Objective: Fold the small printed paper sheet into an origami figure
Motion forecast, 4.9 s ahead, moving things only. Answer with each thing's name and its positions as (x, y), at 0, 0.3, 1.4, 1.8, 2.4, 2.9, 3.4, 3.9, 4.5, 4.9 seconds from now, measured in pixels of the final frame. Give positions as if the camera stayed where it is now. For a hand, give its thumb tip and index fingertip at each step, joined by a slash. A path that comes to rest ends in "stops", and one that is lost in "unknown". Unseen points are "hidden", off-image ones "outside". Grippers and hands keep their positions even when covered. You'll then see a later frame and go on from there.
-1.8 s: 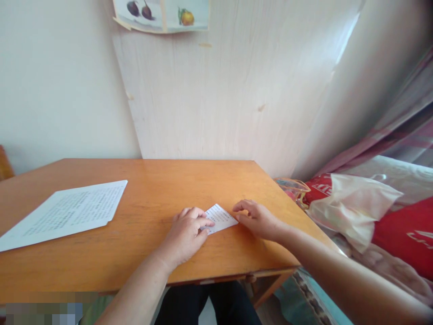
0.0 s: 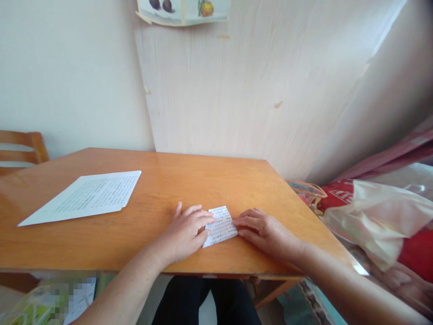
left hand: (206, 231)/(218, 223) (205, 231)/(218, 224) (205, 231)/(217, 223) (207, 232)/(212, 227) (202, 241)/(216, 227) (207, 232)/(214, 230) (205, 245)/(215, 228) (203, 246)/(215, 227) (204, 244)/(219, 225) (208, 245)/(219, 223)
right hand: (241, 232)/(232, 229) (240, 230)/(230, 226) (234, 227)/(229, 229) (229, 221)/(228, 226) (226, 218)/(232, 224) (229, 221)/(229, 225) (227, 218)/(230, 225) stops

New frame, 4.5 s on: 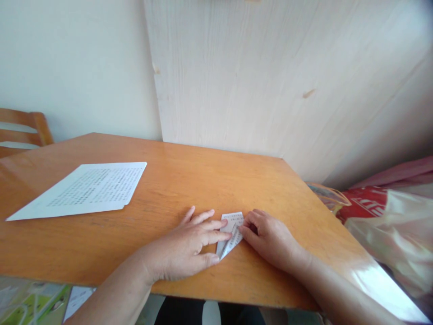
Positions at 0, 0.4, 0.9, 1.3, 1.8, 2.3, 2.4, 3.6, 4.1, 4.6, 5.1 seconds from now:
small folded printed paper: (230, 232) (231, 231) (234, 237) (234, 238) (234, 238) (236, 239) (237, 238) (236, 237) stops
left hand: (219, 260)/(236, 237) (223, 262)/(236, 235) (226, 243)/(229, 247) (229, 232)/(232, 236) (237, 238)/(239, 231) (236, 240)/(240, 238) (236, 240)/(241, 237) (232, 243)/(241, 230) (231, 243)/(242, 237) (230, 245)/(242, 243) (231, 243)/(245, 238)
right hand: (244, 227)/(249, 233) (244, 226)/(249, 232) (244, 225)/(246, 229) (243, 223)/(247, 228) (243, 223)/(247, 228) (249, 225)/(248, 229) (252, 234)/(249, 238) (243, 289)/(234, 259) (243, 290)/(234, 254) (240, 288)/(234, 251) (240, 284)/(235, 250)

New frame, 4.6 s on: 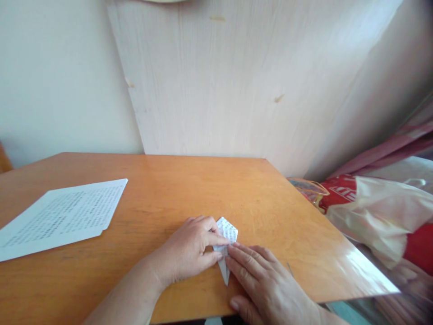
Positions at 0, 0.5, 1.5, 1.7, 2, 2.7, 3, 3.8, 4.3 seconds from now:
left hand: (221, 254)/(233, 250) (222, 253)/(235, 245) (225, 255)/(236, 247) (224, 255)/(235, 247) (224, 255)/(235, 248) (222, 254)/(233, 250) (220, 253)/(228, 255) (228, 261)/(228, 252) (227, 261)/(227, 253)
right hand: (234, 299)/(226, 261) (234, 295)/(226, 259) (239, 296)/(227, 275) (239, 298)/(228, 277) (240, 298)/(226, 277) (235, 306)/(223, 276) (230, 311)/(222, 278) (242, 289)/(234, 279) (242, 280)/(229, 256)

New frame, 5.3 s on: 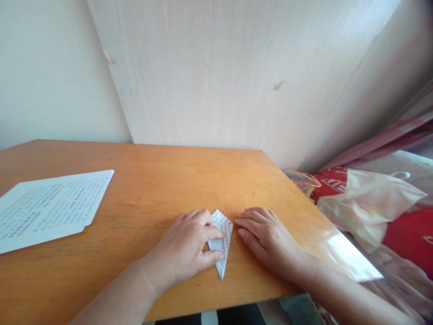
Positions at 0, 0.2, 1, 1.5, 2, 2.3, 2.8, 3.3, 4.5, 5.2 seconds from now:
small folded printed paper: (221, 238) (221, 238) (222, 238) (222, 238) (222, 239) (221, 238) (222, 238) (222, 236) (232, 267) outside
left hand: (220, 256)/(225, 242) (220, 256)/(225, 241) (223, 253)/(223, 241) (217, 248)/(224, 241) (218, 250)/(223, 245) (218, 250)/(224, 242) (221, 248)/(223, 236) (218, 225)/(216, 222) (229, 306)/(239, 292) outside
right hand: (244, 231)/(234, 227) (240, 221)/(242, 230) (234, 237)/(239, 243) (232, 255)/(237, 261) (232, 277)/(234, 282) (225, 312)/(217, 282) (223, 313)/(215, 282) (224, 308)/(214, 281) (268, 308)/(252, 290) outside

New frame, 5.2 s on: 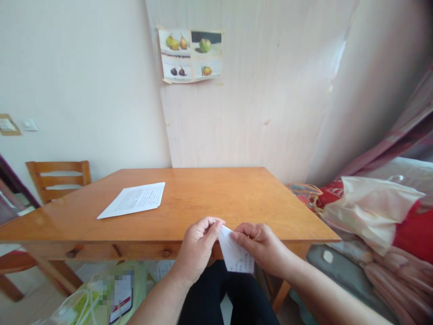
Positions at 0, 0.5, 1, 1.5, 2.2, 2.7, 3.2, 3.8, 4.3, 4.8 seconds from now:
small folded printed paper: (236, 252) (238, 263) (225, 237) (226, 243) (232, 229) (231, 227) (231, 228) (231, 223) stops
left hand: (223, 223)/(225, 232) (224, 226)/(229, 232) (207, 219)/(211, 220) (211, 222)/(213, 223) (232, 221)/(228, 213) (228, 219)/(229, 209) (225, 243)/(228, 236) (225, 232)/(225, 236) (224, 227)/(221, 234) (224, 228)/(220, 234)
right hand: (232, 234)/(237, 249) (235, 242)/(240, 254) (234, 249)/(227, 248) (236, 243)/(229, 246) (241, 224)/(239, 219) (242, 230)/(237, 229) (239, 247)/(236, 237) (240, 231)/(241, 238) (238, 226)/(245, 233) (238, 227)/(244, 233)

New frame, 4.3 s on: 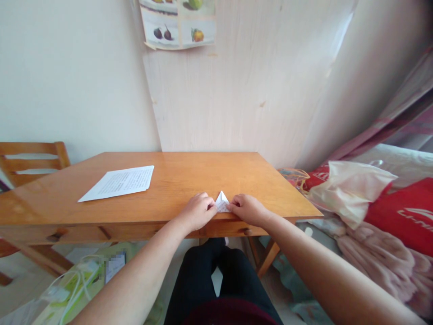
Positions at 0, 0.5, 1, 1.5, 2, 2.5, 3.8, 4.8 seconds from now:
left hand: (215, 208)/(212, 214) (215, 209)/(211, 214) (214, 210)/(211, 212) (218, 205)/(212, 211) (217, 205)/(222, 205) (218, 208)/(227, 209) stops
right hand: (229, 207)/(235, 213) (229, 208)/(235, 213) (230, 207)/(234, 211) (230, 207)/(233, 211) (230, 208)/(234, 210) (235, 206)/(234, 207) (238, 223)/(236, 217) (219, 228)/(222, 219)

